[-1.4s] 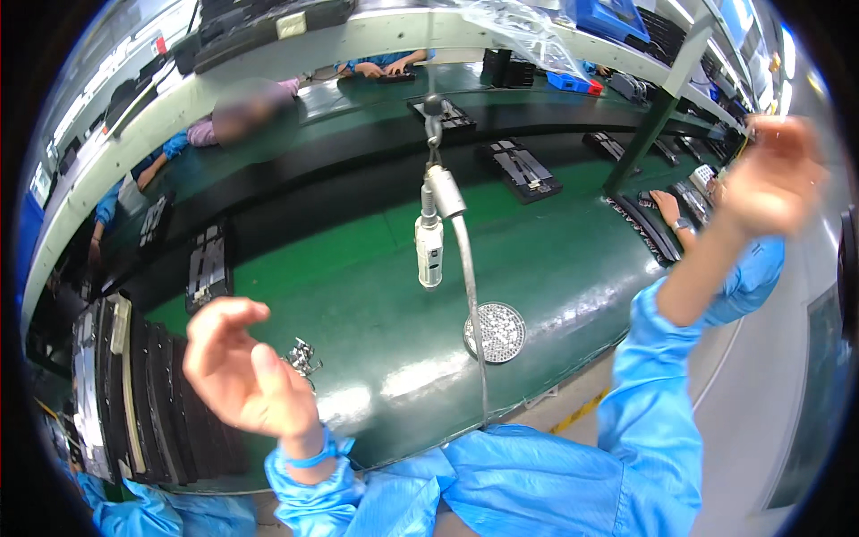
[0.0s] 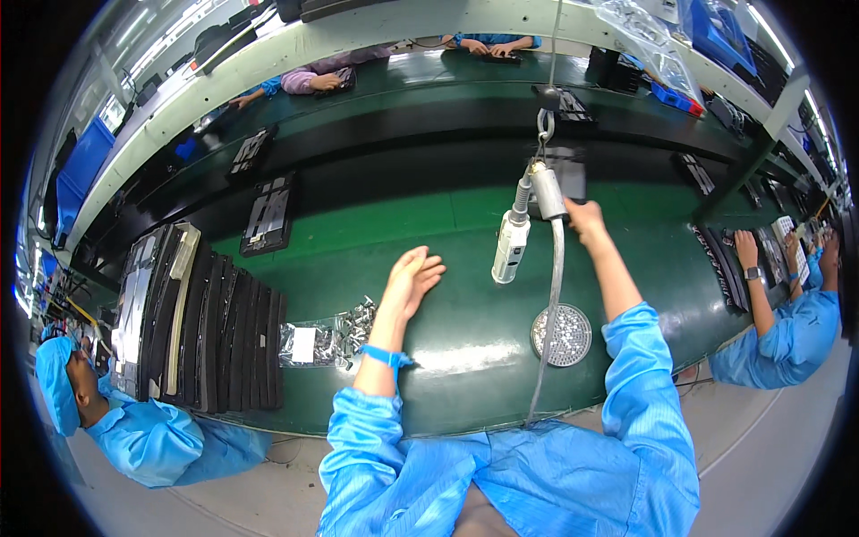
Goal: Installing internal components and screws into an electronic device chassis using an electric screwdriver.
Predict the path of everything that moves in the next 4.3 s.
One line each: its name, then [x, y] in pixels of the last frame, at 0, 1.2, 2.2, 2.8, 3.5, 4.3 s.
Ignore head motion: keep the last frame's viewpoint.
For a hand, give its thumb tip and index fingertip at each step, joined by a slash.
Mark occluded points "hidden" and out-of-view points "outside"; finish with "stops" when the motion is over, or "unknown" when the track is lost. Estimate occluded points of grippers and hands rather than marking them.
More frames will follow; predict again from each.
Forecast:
white corded electric screwdriver: [511, 243] [594, 290] [587, 290] [584, 291] [594, 286] [597, 289]
black tablet chassis with silver panels: [561, 176] [461, 352] hidden [461, 352] stops
left hand: [418, 251]/[422, 246] [416, 383]/[404, 360] unknown
right hand: [553, 197]/[562, 212] [555, 296]/[566, 281] [551, 294]/[560, 281] [547, 295]/[556, 289] [552, 294]/[565, 272] [553, 299]/[567, 274]

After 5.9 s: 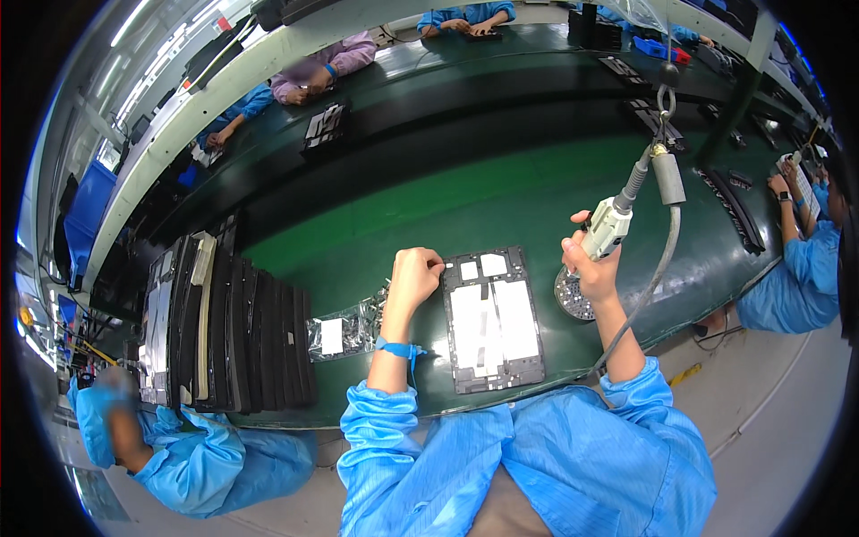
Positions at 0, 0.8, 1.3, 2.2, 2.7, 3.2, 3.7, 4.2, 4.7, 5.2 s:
white corded electric screwdriver: [607, 227] [606, 230] [605, 228] [606, 228] [606, 229] [600, 228] [482, 233] stops
small metal component: hidden hidden hidden [432, 272] [444, 261] [446, 262] [451, 286] hidden hidden hidden
left hand: [440, 265]/[439, 262] [419, 272]/[416, 270] [418, 286]/[412, 284] [426, 268]/[428, 263] [437, 261]/[436, 257] [440, 264]/[438, 260] [447, 285]/[446, 286] stops
right hand: [566, 241]/[575, 218] [566, 243]/[576, 220] [565, 241]/[575, 218] [566, 241]/[576, 218] [566, 241]/[576, 219] [556, 243]/[564, 219] [438, 257]/[444, 235] stops

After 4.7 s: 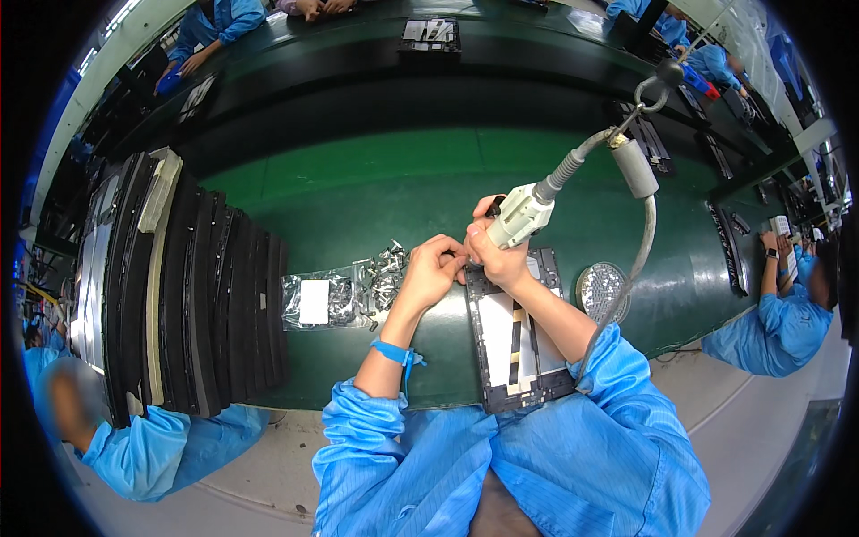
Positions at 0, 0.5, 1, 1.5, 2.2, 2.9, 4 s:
white corded electric screwdriver: [519, 216] [520, 217] [505, 226] [522, 210] [620, 219] stops
black tablet chassis with silver panels: [519, 332] [519, 332] [519, 332] [519, 332] [543, 329] [513, 205] [455, 129]
black tablet chassis with silver panels: [647, 138] [647, 138] [647, 138] [647, 138] [647, 138] [647, 138] [579, 128]
left hand: [464, 260]/[462, 260] [464, 259]/[462, 259] [463, 261]/[462, 260] [463, 256]/[464, 253] [436, 240]/[432, 230] [480, 289]/[481, 266] [479, 223]/[478, 212]
right hand: [468, 230]/[479, 211] [468, 230]/[478, 211] [459, 237]/[471, 225] [474, 231]/[490, 199] [522, 386]/[529, 336] [524, 340]/[521, 320] [586, 148]/[593, 149]

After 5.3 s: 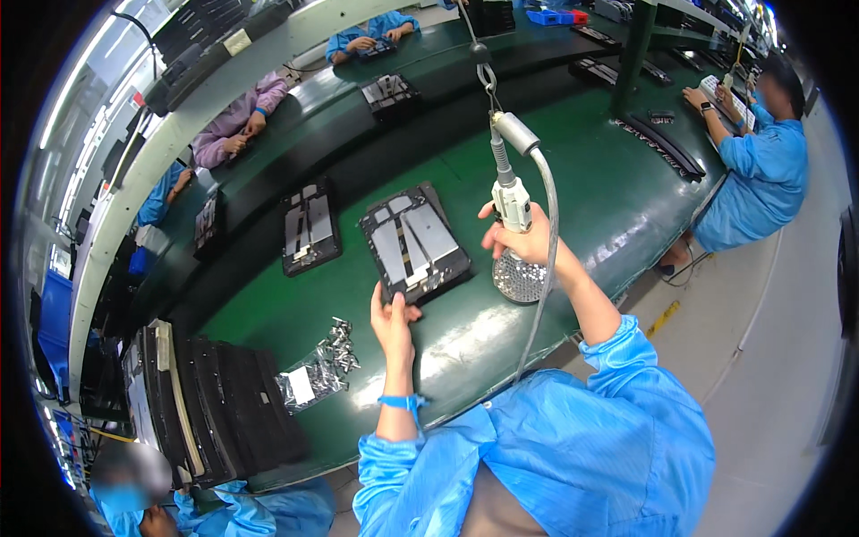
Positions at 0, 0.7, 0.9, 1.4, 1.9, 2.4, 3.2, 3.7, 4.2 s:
white corded electric screwdriver: [511, 205] [542, 227] [553, 227] [552, 235] [551, 238] [550, 247] [557, 249] [559, 237] [550, 225]
black tablet chassis with silver panels: [415, 244] [438, 325] [440, 320] [444, 311] [444, 309] [443, 308] [457, 312] [455, 329] [455, 329]
left hand: [398, 294]/[380, 284] [407, 356]/[388, 343] [404, 346]/[390, 331] [404, 333]/[396, 315] [404, 334]/[393, 317] [405, 336]/[394, 319] [425, 344]/[413, 328] [384, 339]/[382, 333] [347, 323]/[346, 320]
right hand: [489, 233]/[484, 219] [510, 248]/[511, 228] [516, 248]/[514, 230] [515, 256]/[513, 238] [515, 258]/[514, 242] [513, 255]/[518, 241] [515, 261]/[516, 247] [519, 255]/[520, 239] [509, 246]/[511, 223]

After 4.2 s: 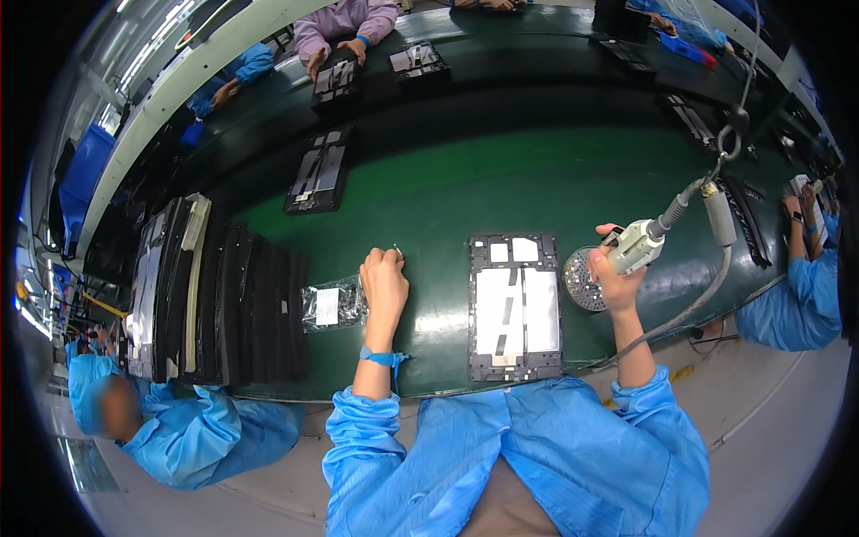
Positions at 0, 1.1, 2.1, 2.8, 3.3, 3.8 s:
white corded electric screwdriver: [635, 247] [626, 241] [621, 241] [515, 210] stops
small metal component: hidden [462, 246] [478, 242] [477, 261] hidden hidden
left hand: [398, 260]/[397, 257] [454, 247]/[453, 242] [473, 238]/[468, 236] [473, 258]/[472, 258] stops
right hand: [593, 250]/[602, 229] [585, 246]/[593, 223] [575, 245]/[583, 223] [469, 225]/[476, 209] stops

